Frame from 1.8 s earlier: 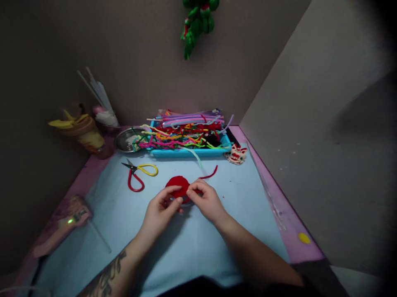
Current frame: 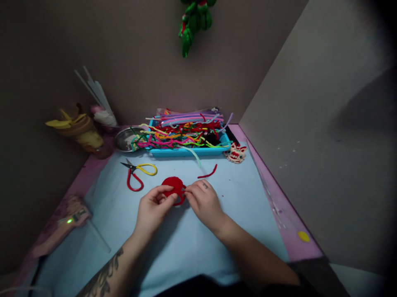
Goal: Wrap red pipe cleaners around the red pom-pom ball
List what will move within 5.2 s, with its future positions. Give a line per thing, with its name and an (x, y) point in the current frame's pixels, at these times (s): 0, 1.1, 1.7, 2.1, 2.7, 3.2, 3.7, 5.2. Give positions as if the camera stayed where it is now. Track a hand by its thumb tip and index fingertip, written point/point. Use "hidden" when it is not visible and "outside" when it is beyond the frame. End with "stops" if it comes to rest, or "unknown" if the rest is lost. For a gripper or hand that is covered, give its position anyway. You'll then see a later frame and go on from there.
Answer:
left hand: (177, 195)/(172, 190) (176, 193)/(172, 189) (178, 196)/(174, 191) (175, 192)/(170, 187) (178, 195)/(175, 191) (175, 193)/(171, 188) (178, 195)/(174, 191) (182, 196)/(167, 177)
right hand: (187, 192)/(183, 193) (188, 191)/(184, 191) (181, 196)/(179, 197) (177, 206)/(178, 189) (187, 194)/(190, 195) (184, 195)/(186, 191) (183, 196)/(187, 202) (186, 189)/(190, 195)

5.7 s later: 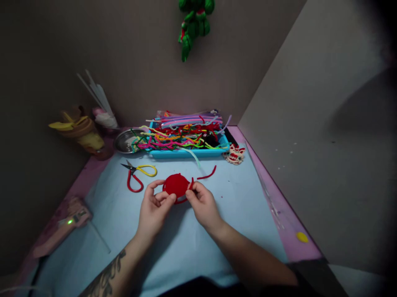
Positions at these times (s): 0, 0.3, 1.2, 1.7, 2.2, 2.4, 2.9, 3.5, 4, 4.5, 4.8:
left hand: (175, 193)/(164, 183) (170, 192)/(160, 182) (170, 191)/(157, 179) (179, 201)/(169, 184) (173, 193)/(165, 179) (180, 198)/(168, 175) (178, 197)/(169, 179) (180, 198)/(170, 176) (169, 187)/(161, 173) (173, 193)/(164, 172) (180, 198)/(180, 185)
right hand: (186, 190)/(189, 196) (197, 180)/(191, 183) (191, 183)/(190, 185) (184, 198)/(179, 191) (189, 189)/(184, 186) (186, 190)/(182, 188) (188, 190)/(187, 190) (187, 191)/(182, 188) (188, 191)/(188, 183) (182, 197)/(177, 196) (183, 197)/(179, 199)

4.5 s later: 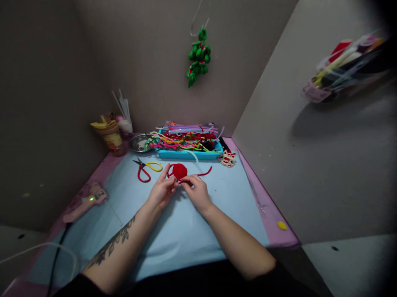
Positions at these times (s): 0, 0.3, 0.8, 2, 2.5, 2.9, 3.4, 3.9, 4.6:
left hand: (177, 178)/(170, 165) (182, 182)/(183, 174) (183, 182)/(181, 172) (187, 187)/(184, 167) (186, 181)/(174, 165) (184, 179)/(167, 167) (184, 179)/(170, 169) stops

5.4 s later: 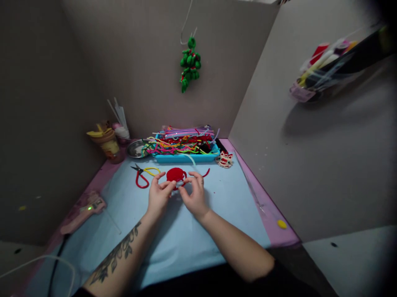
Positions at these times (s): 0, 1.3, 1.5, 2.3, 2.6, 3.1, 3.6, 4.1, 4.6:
left hand: (177, 180)/(166, 174) (182, 185)/(177, 177) (181, 185)/(176, 177) (181, 182)/(168, 171) (179, 181)/(169, 172) (179, 182)/(171, 174) (183, 184)/(170, 173) stops

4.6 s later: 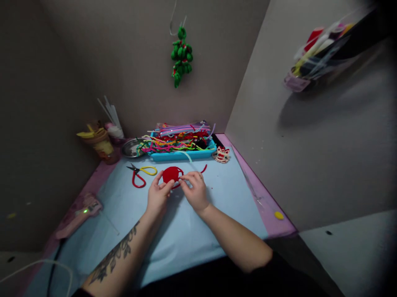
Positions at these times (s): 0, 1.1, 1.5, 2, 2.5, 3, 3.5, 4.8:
left hand: (175, 180)/(164, 171) (179, 181)/(168, 173) (177, 180)/(171, 175) (177, 181)/(172, 176) (176, 180)/(171, 175) (177, 181)/(171, 174) (177, 181)/(172, 180) (180, 183)/(173, 175)

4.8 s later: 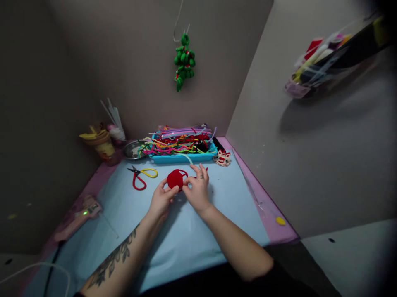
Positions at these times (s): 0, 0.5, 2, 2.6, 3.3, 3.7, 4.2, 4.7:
left hand: (181, 186)/(173, 178) (178, 184)/(172, 176) (175, 186)/(164, 169) (180, 186)/(169, 176) (173, 182)/(171, 174) (171, 181)/(171, 175) (171, 180)/(170, 177) (177, 189)/(178, 184)
right hand: (186, 184)/(184, 187) (180, 187)/(181, 179) (187, 177)/(186, 180) (184, 180)/(187, 181) (188, 174)/(184, 176) (188, 174)/(184, 177) (181, 184)/(184, 183) (181, 187)/(178, 178)

